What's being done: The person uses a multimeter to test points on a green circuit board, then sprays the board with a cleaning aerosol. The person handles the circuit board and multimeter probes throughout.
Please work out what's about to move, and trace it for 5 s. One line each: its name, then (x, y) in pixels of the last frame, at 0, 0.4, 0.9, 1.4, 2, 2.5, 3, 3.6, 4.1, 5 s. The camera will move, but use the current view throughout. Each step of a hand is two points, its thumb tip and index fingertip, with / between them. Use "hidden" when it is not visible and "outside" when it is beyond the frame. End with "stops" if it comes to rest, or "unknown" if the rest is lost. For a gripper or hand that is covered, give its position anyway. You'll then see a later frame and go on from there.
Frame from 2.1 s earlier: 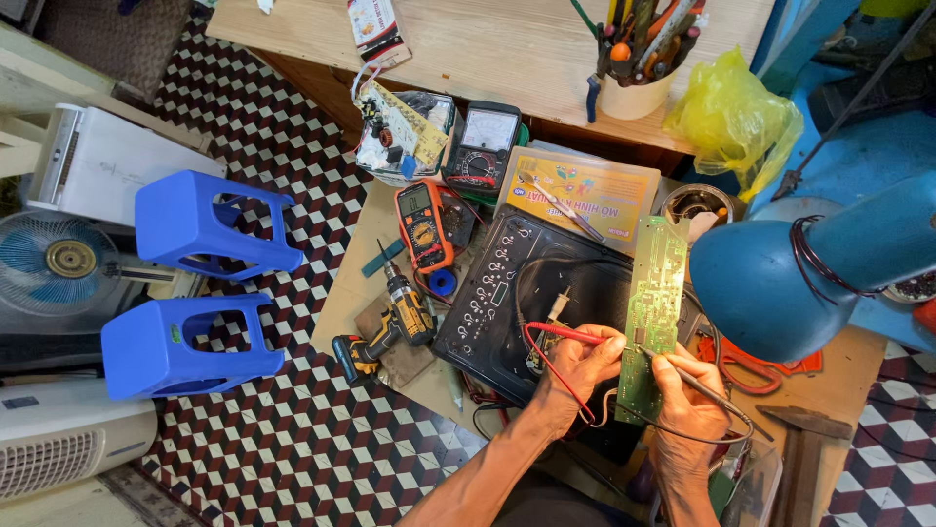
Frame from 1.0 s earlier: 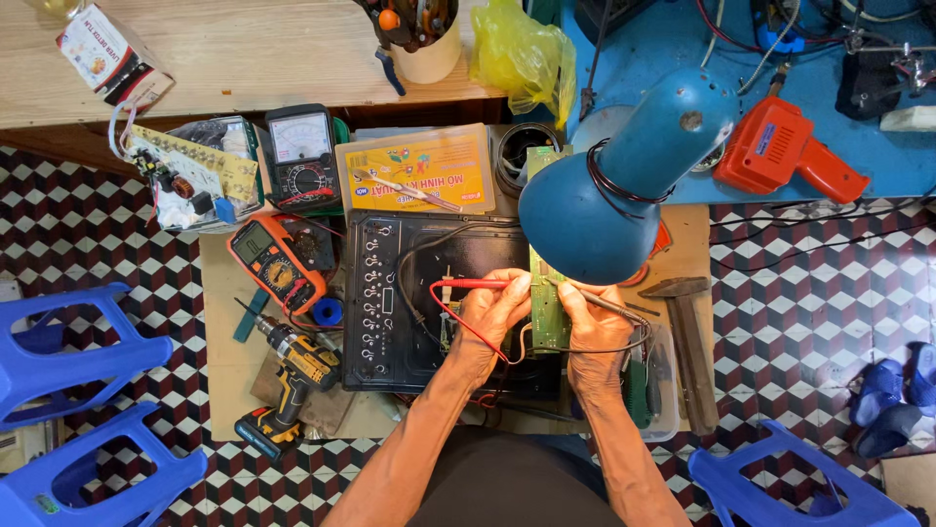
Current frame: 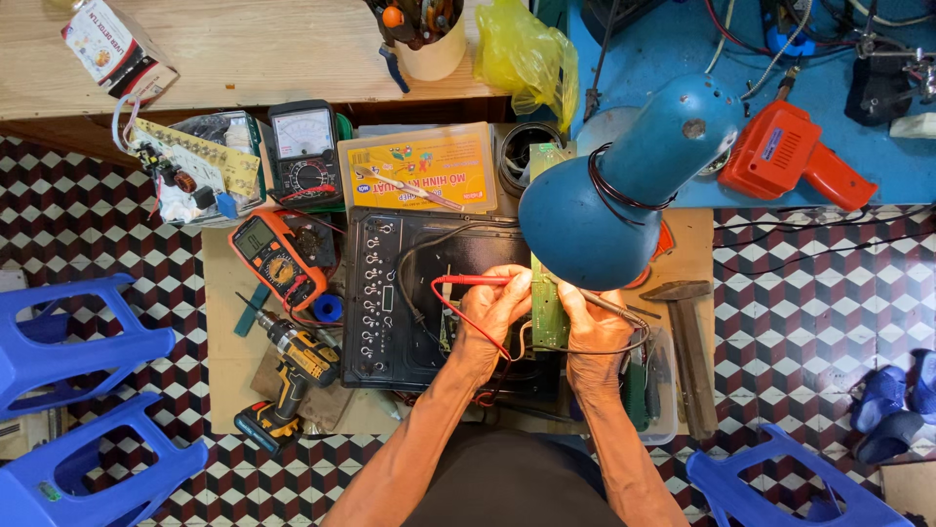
long green circuit board: (547, 272) (546, 269) (541, 243) (546, 248) (548, 250) (547, 250) (548, 249) (548, 251) (545, 252) (548, 258)

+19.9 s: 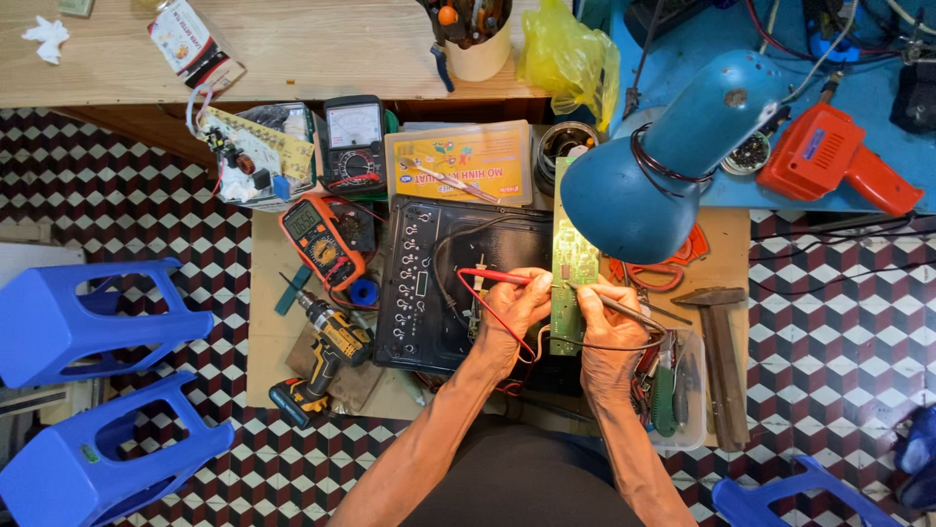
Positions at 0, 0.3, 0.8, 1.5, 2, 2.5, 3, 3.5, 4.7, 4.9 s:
long green circuit board: (573, 258) (576, 259) (574, 259) (573, 259) (575, 258) (576, 257) (561, 256) (544, 264) (419, 220) (449, 187)
red multimeter probe: (503, 277) (504, 278) (502, 280) (504, 279) (504, 279) (505, 278) (490, 283) (416, 263) hidden hidden
left hand: (543, 279)/(551, 279) (543, 279)/(555, 279) (543, 279)/(555, 280) (545, 279)/(554, 278) (543, 279)/(554, 279) (546, 278)/(555, 279) (529, 283)/(539, 281) (450, 274)/(450, 278) (411, 219)/(431, 209) (426, 225)/(442, 216)
right hand: (586, 292)/(589, 288) (588, 293)/(592, 290) (588, 293)/(592, 290) (586, 291)/(591, 290) (588, 291)/(592, 289) (588, 291)/(593, 289) (574, 294)/(581, 290) (562, 295)/(566, 289) (676, 234)/(672, 140) (726, 165)/(697, 84)

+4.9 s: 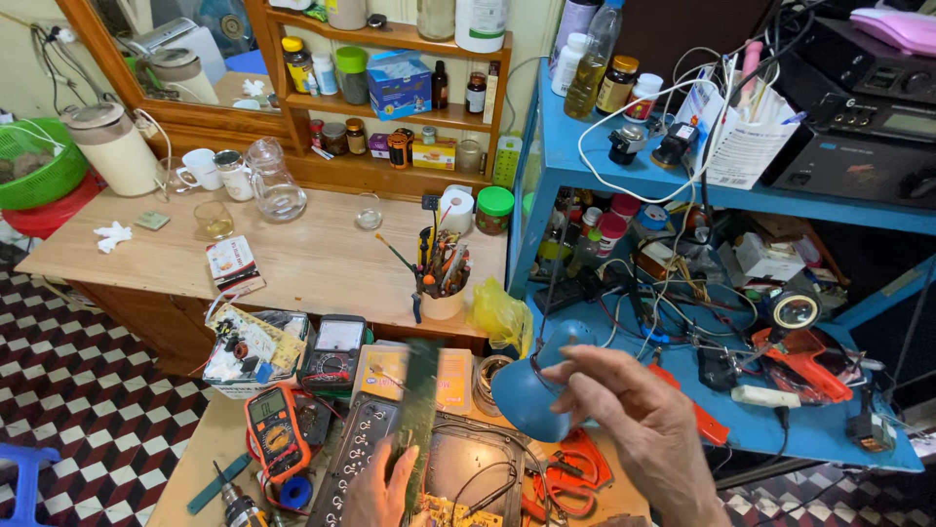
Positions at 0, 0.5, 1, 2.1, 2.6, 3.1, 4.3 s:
long green circuit board: (417, 417) (348, 425) (454, 471) (443, 430) stops
left hand: (398, 443)/(409, 440) (356, 433)/(368, 432) (457, 475)/(460, 485) outside outside (142, 370)/(166, 370) (524, 128)/(536, 124)
right hand: (578, 386)/(563, 354) (494, 490)/(483, 480) outside outside (148, 506)/(182, 491) (182, 383)/(215, 380) (527, 201)/(564, 180)

